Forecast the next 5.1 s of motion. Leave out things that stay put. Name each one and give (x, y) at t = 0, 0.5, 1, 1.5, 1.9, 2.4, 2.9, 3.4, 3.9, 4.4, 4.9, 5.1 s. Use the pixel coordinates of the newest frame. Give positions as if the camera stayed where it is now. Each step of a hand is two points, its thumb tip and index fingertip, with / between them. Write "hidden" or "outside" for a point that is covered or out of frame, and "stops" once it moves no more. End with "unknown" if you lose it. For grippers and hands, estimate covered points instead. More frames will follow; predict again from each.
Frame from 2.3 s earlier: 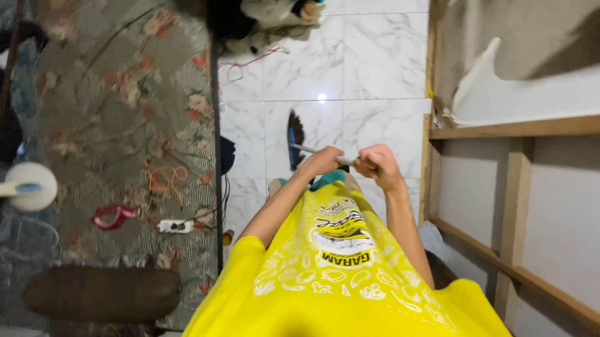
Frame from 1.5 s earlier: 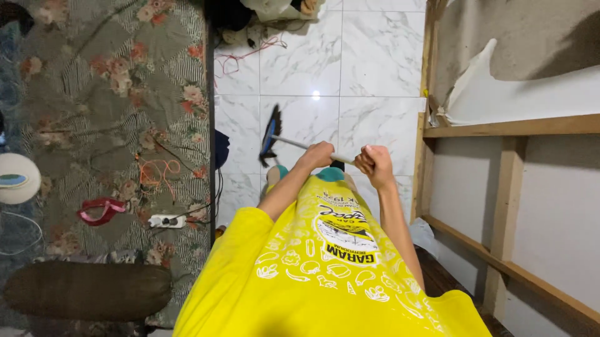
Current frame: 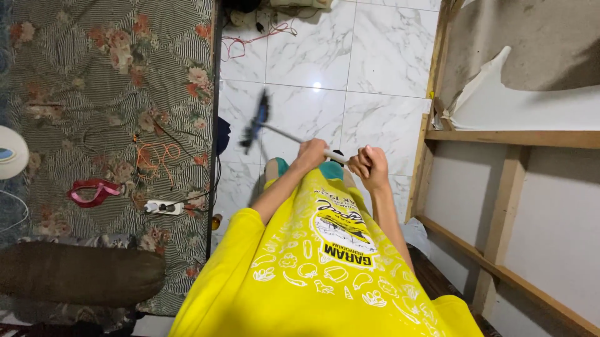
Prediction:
broom with blue head, black bristles and grey handle: (286, 136) (284, 140) (309, 139) (291, 139) (299, 133) (318, 131) (284, 138) (275, 132) (313, 140) (283, 135) (288, 136) (303, 138)
left hand: (326, 155)/(326, 152) (330, 155)/(326, 156) (349, 154)/(345, 155) (332, 153)/(332, 151) (340, 148)/(341, 143) (354, 149)/(350, 150) (325, 160)/(325, 159) (323, 155)/(322, 154) (356, 162)/(354, 158) (321, 156)/(322, 154) (331, 166)/(332, 157) (334, 165)/(334, 160)
right hand: (373, 144)/(373, 165) (377, 151)/(377, 172) (376, 155)/(378, 174) (380, 140)/(380, 161) (390, 145)/(387, 162) (388, 153)/(387, 171) (376, 154)/(374, 173) (396, 152)/(385, 169) (426, 163)/(412, 177) (377, 158)/(376, 176) (403, 170)/(394, 187) (385, 172)/(384, 190)

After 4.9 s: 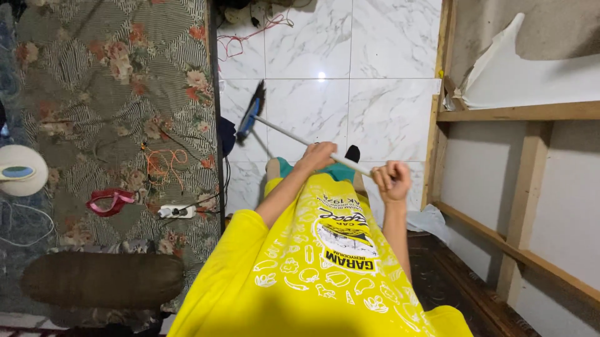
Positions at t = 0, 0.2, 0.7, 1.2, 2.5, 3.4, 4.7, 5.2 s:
broom with blue head, black bristles and grey handle: (286, 134) (301, 135) (294, 128) (337, 120) (348, 128) (348, 122) (357, 126) (317, 108)
left hand: (334, 160)/(334, 151) (337, 160)/(337, 154) (333, 154)/(336, 145) (365, 151)/(367, 145) (369, 156)/(367, 152) (373, 151)/(373, 146) (375, 157)/(377, 153) (347, 140)/(348, 138)
right hand: (406, 160)/(398, 179) (386, 165)/(388, 183) (397, 159)/(395, 177) (412, 168)/(414, 186) (403, 170)/(407, 191) (445, 161)/(434, 182) (431, 161)/(427, 182) (417, 149)/(410, 169)

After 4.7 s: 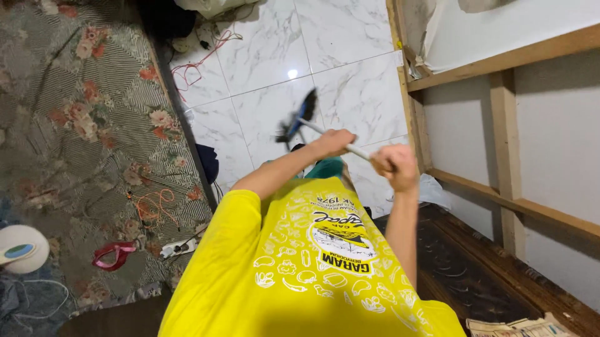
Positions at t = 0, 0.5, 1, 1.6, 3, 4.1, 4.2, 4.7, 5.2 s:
broom with blue head, black bristles and grey handle: (315, 128) (274, 119) (299, 118) (312, 124) (305, 117) (342, 111) (338, 106) (317, 104) (313, 85)
left hand: (346, 150)/(347, 145) (316, 139)/(318, 137) (343, 129)/(342, 122) (352, 136)/(352, 130) (328, 140)/(324, 124) (246, 149)/(246, 147) (241, 149)/(241, 146) (247, 138)/(257, 141) (287, 133)/(286, 132)
right hand: (384, 150)/(389, 170) (373, 138)/(373, 159) (404, 105)/(406, 128) (405, 110)/(410, 133) (432, 123)/(421, 145) (344, 74)/(344, 80) (339, 62)/(338, 67) (307, 128)/(313, 119) (299, 118)/(299, 106)

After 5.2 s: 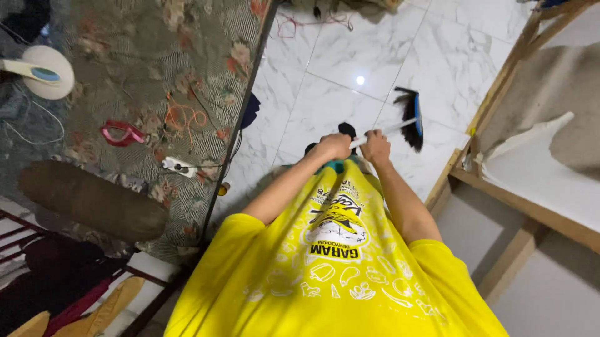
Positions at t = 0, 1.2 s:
broom with blue head, black bristles and grey handle: (394, 128) (382, 77)
left hand: (346, 152)/(344, 149) (319, 101)/(314, 102)
right hand: (360, 143)/(366, 133) (346, 103)/(357, 93)

